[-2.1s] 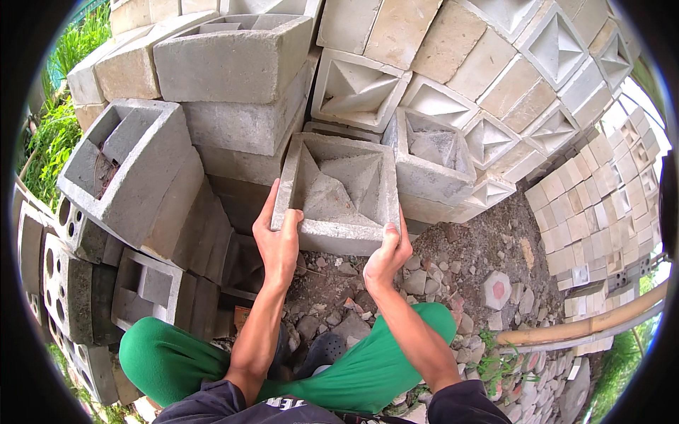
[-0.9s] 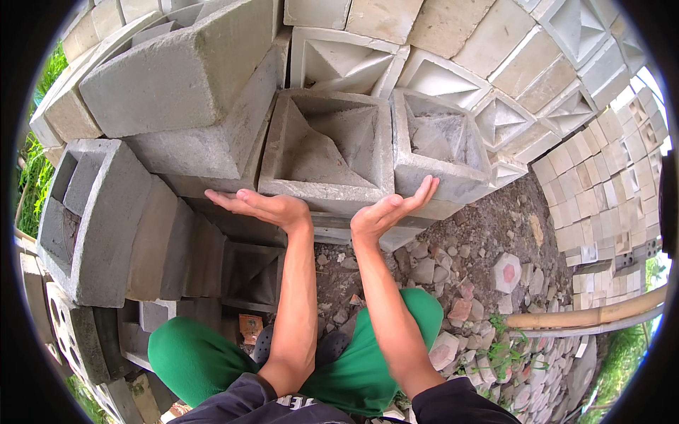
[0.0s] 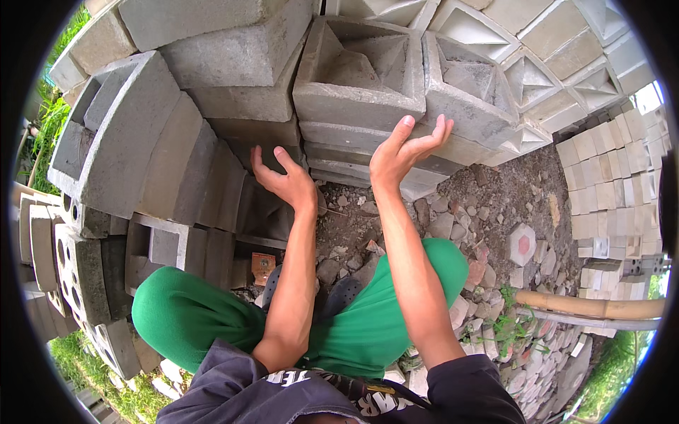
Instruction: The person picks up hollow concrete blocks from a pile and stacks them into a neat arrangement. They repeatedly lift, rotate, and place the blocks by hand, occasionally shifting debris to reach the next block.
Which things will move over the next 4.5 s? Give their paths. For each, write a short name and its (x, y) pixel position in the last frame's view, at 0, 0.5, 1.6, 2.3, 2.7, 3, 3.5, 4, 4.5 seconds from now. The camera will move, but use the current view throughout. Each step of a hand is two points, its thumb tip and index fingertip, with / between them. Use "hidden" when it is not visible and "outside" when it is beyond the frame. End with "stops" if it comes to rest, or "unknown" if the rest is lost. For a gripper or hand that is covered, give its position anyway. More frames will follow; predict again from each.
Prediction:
square concrete block with diagonal pattern: (265, 213) (265, 213) (273, 210) (302, 252) (375, 265) (380, 144) (354, 82) (338, 80) (384, 78)
left hand: (273, 153)/(252, 152) (286, 205)/(272, 208) (264, 230)/(265, 238) (282, 278)/(278, 279) (348, 320)/(325, 313) (359, 166)/(335, 175) (343, 80)/(332, 97) (351, 69)/(331, 111) unknown
right hand: (400, 115)/(439, 112) (333, 143)/(386, 119) (287, 212)/(313, 209) (326, 272)/(357, 247) (436, 303)/(440, 257) (457, 151)/(456, 121) (410, 52)/(408, 34) (392, 67)/(409, 73) outside

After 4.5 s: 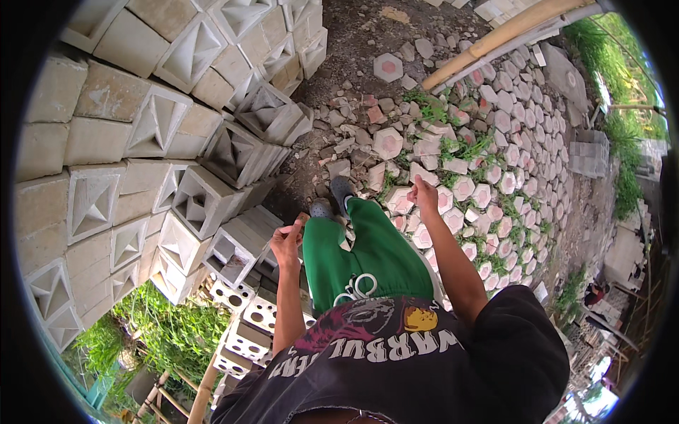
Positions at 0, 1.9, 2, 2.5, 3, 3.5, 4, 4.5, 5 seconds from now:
left hand: (297, 222)/(292, 229) (527, 208)/(517, 225) (530, 205)/(523, 220) (553, 210)/(552, 207) (580, 179)/(574, 186) (589, 166)/(588, 163) (597, 151)/(595, 148) (601, 135)/(598, 135) (608, 129)/(605, 128)
right hand: (416, 175)/(414, 190) (514, 239)/(508, 241) (521, 237)/(514, 236) (552, 215)/(544, 216) (571, 197)/(566, 198) (588, 171)/(584, 171) (594, 161)/(590, 160) (599, 153)/(596, 152) (606, 143)/(603, 142)

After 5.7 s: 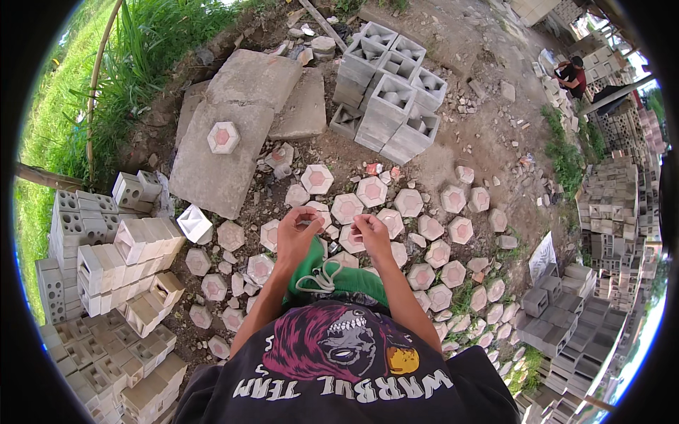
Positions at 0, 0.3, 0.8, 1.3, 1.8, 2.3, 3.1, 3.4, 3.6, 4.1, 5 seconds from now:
dark square concrete block with diagonal pattern: (346, 120) (346, 120) (346, 120) (346, 120) (346, 120) (348, 123) (346, 124) (343, 121) (340, 117) (365, 109) (435, 249)
left hand: (321, 220)/(315, 213) (291, 148)/(290, 147) (290, 84)/(289, 84) (314, 70)/(313, 77) (327, 117)/(324, 116) (341, 120)/(337, 112) (340, 117)/(340, 108) (334, 118)/(334, 108) (333, 114)/(325, 105) (379, 98)/(361, 117) (470, 240)/(447, 253)
right hand: (357, 217)/(354, 221) (342, 164)/(340, 170) (323, 86)/(320, 93) (336, 99)/(332, 105) (331, 141)/(328, 145) (341, 134)/(345, 143) (339, 133)/(341, 136) (333, 137)/(334, 140) (327, 137)/(328, 141) (339, 136)/(343, 149) (388, 300)/(404, 284)

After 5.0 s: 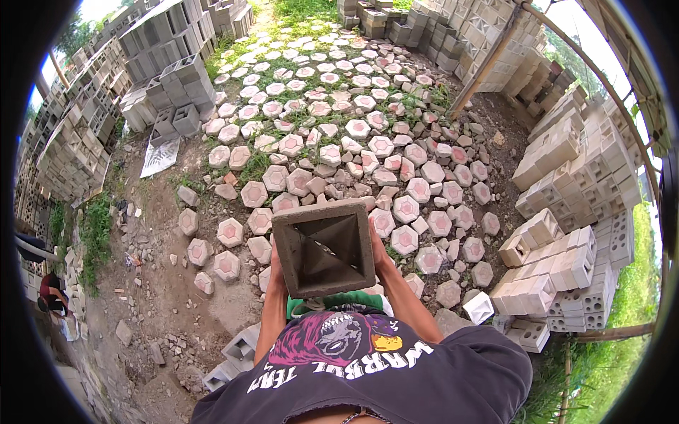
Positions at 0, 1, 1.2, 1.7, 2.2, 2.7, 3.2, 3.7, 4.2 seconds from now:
dark square concrete block with diagonal pattern: (324, 249) (387, 98) (393, 86) (398, 47) (397, 27) (406, 17) (422, 16) (426, 8) (429, 26)
left hand: (273, 238)/(297, 234) (350, 108)/(360, 117) (356, 98)/(365, 106) (374, 59)/(381, 68) (374, 42)/(380, 51) (383, 27)/(387, 33) (407, 23)/(409, 32) (415, 14)/(416, 22) (415, 24)/(418, 29)
right hand: (373, 217)/(347, 222) (415, 121)/(398, 125) (419, 110)/(402, 112) (422, 77)/(410, 81) (420, 52)/(409, 57) (422, 35)/(412, 39) (437, 41)/(430, 44) (442, 29)/(437, 34) (441, 35)/(436, 39)

